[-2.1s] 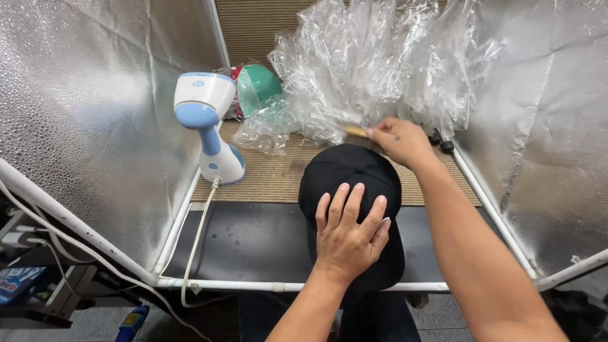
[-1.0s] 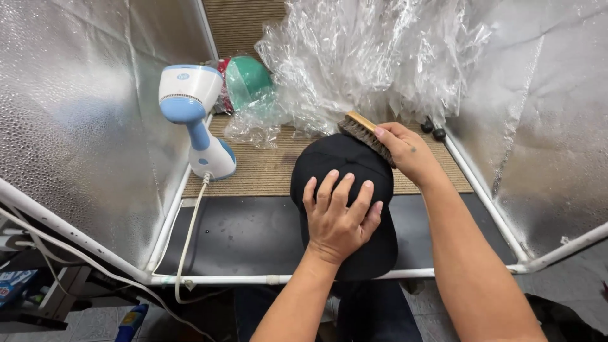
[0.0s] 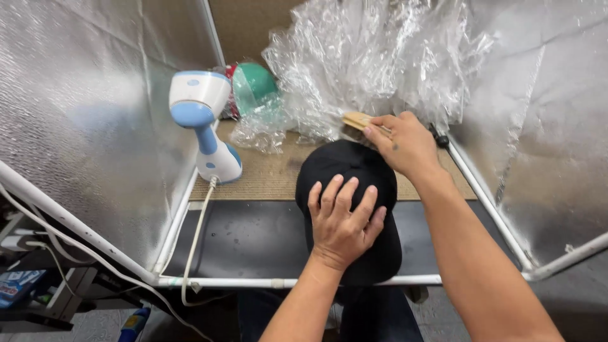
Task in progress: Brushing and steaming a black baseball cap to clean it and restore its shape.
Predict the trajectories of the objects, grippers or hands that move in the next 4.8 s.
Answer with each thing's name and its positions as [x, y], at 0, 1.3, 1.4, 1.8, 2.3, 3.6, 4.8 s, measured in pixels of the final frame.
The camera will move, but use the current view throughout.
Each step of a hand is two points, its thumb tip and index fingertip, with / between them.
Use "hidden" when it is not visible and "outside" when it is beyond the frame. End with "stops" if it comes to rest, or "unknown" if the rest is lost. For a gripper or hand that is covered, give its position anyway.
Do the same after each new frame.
wooden bristle brush: [364, 127] [324, 141] [309, 158] [353, 129] [292, 144] [388, 182] [398, 191]
left hand: [384, 210]/[374, 190] [379, 207]/[365, 190] [378, 204]/[365, 186] [378, 205]/[365, 186] [379, 210]/[366, 190] [351, 205]/[349, 189] [339, 202]/[344, 193]
right hand: [367, 130]/[374, 125] [337, 143]/[333, 133] [326, 159]/[321, 150] [360, 128]/[361, 126] [291, 146]/[296, 141] [405, 193]/[409, 174] [393, 183]/[402, 188]

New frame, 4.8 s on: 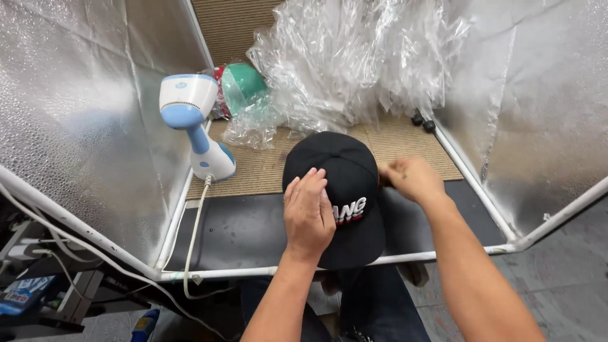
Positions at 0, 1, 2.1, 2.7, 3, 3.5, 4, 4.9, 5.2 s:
wooden bristle brush: [384, 177] [276, 168] [333, 174] [270, 175] [291, 173] [285, 159] [272, 173] [332, 237] [293, 228]
left hand: [323, 190]/[327, 181] [295, 153]/[282, 163] [335, 198]/[329, 176] [277, 189]/[263, 173] [294, 194]/[284, 175] [287, 176]/[279, 161] [275, 181]/[268, 177] [320, 259]/[321, 222] [276, 250]/[279, 217]
right hand: [377, 170]/[387, 174] [335, 210]/[353, 185] [323, 138]/[324, 135] [322, 138]/[319, 134] [321, 137]/[319, 134] [322, 131]/[319, 133] [322, 130]/[319, 132] [325, 133]/[322, 136] [323, 134]/[320, 138]

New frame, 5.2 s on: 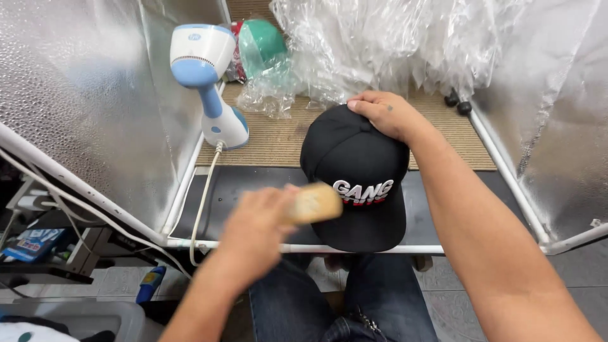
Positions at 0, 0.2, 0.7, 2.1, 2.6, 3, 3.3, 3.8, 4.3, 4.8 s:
wooden bristle brush: [309, 205] [325, 215] [401, 210] [395, 175] [346, 130] [404, 97] [434, 122] [430, 155] [381, 194] [356, 213]
left hand: [289, 226]/[296, 193] [308, 233]/[318, 198] [390, 234]/[385, 216] [378, 199]/[383, 161] [340, 154]/[329, 114] [320, 98]/[323, 87] [331, 113]/[336, 104] [350, 105]/[349, 102] [347, 112]/[347, 106] [348, 109]/[347, 105]
right hand: [353, 104]/[347, 108] [353, 102]/[348, 105] [352, 104]/[347, 105] [350, 104]/[345, 105] [356, 149]/[358, 103] [399, 127]/[418, 97] [427, 141]/[429, 120] [429, 170]/[453, 145] [377, 214]/[402, 184] [355, 228]/[374, 195]

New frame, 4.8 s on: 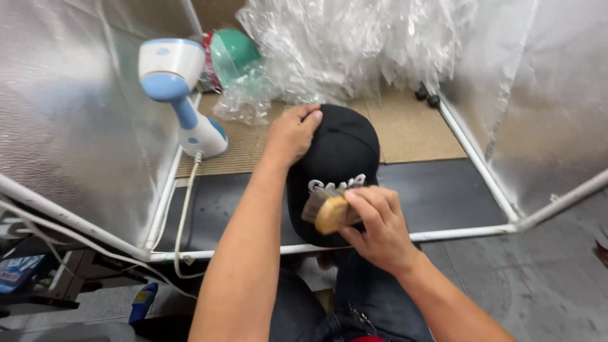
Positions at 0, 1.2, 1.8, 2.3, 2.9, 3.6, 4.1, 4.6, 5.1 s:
black baseball cap: [333, 173] [333, 173] [335, 172] [337, 172] [332, 172] [334, 174] [335, 143] [332, 121] [326, 119]
wooden bristle brush: [332, 211] [334, 167] [387, 139] [398, 138] [430, 183] [432, 158] stops
left hand: [318, 112]/[318, 107] [319, 111]/[319, 105] [315, 110]/[316, 105] [318, 108]/[320, 104] [314, 111]/[317, 107] [286, 113]/[287, 121] [285, 147]/[268, 138] [293, 149]/[265, 135] [194, 111]/[166, 101]
right hand: [334, 226]/[348, 192] [330, 188]/[347, 148] [387, 128]/[385, 121] [396, 144]/[409, 129] [430, 194]/[435, 178] [384, 150]/[385, 142] [367, 86]/[361, 95] [338, 83]/[348, 71] [317, 72]/[333, 74]

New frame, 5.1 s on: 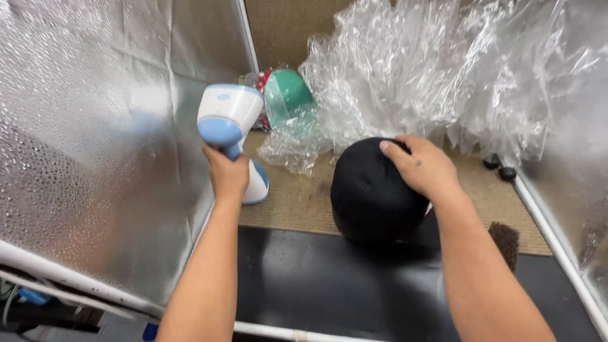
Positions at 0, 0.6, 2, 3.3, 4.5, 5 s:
black baseball cap: [383, 192] [391, 204] stops
white and blue handheld steamer: [232, 147] [258, 162] [313, 129] [310, 135] [280, 214] [284, 215]
left hand: [241, 155]/[215, 142] [292, 162]/[262, 123] [330, 149]/[328, 135] [328, 151]/[326, 136] [306, 202]/[293, 190] [313, 209]/[306, 202]
right hand: [382, 143]/[396, 140] [394, 131]/[388, 146] [396, 138]/[391, 145] stops

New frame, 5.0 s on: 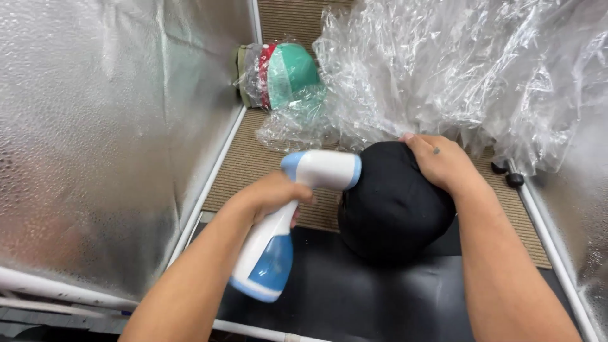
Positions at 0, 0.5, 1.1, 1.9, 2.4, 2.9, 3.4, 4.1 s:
black baseball cap: [396, 203] [398, 200] [399, 203] [424, 213] [411, 208] [418, 212] [402, 198] [403, 199]
white and blue handheld steamer: [285, 209] [283, 213] [293, 177] [335, 194] [306, 196] [322, 185] [326, 241] [282, 215]
left hand: [316, 203]/[308, 194] [308, 213]/[302, 202] [317, 186]/[304, 146] [392, 191]/[402, 171] [356, 186]/[366, 173] [380, 175]/[387, 174] [376, 239]/[384, 211] [302, 216]/[299, 218]
right hand: [410, 133]/[406, 139] [412, 133]/[407, 141] [410, 132]/[401, 141] [404, 142]/[392, 138] [407, 141]/[393, 140] [410, 141]/[395, 138] [410, 140]/[394, 138] [400, 141]/[392, 139]

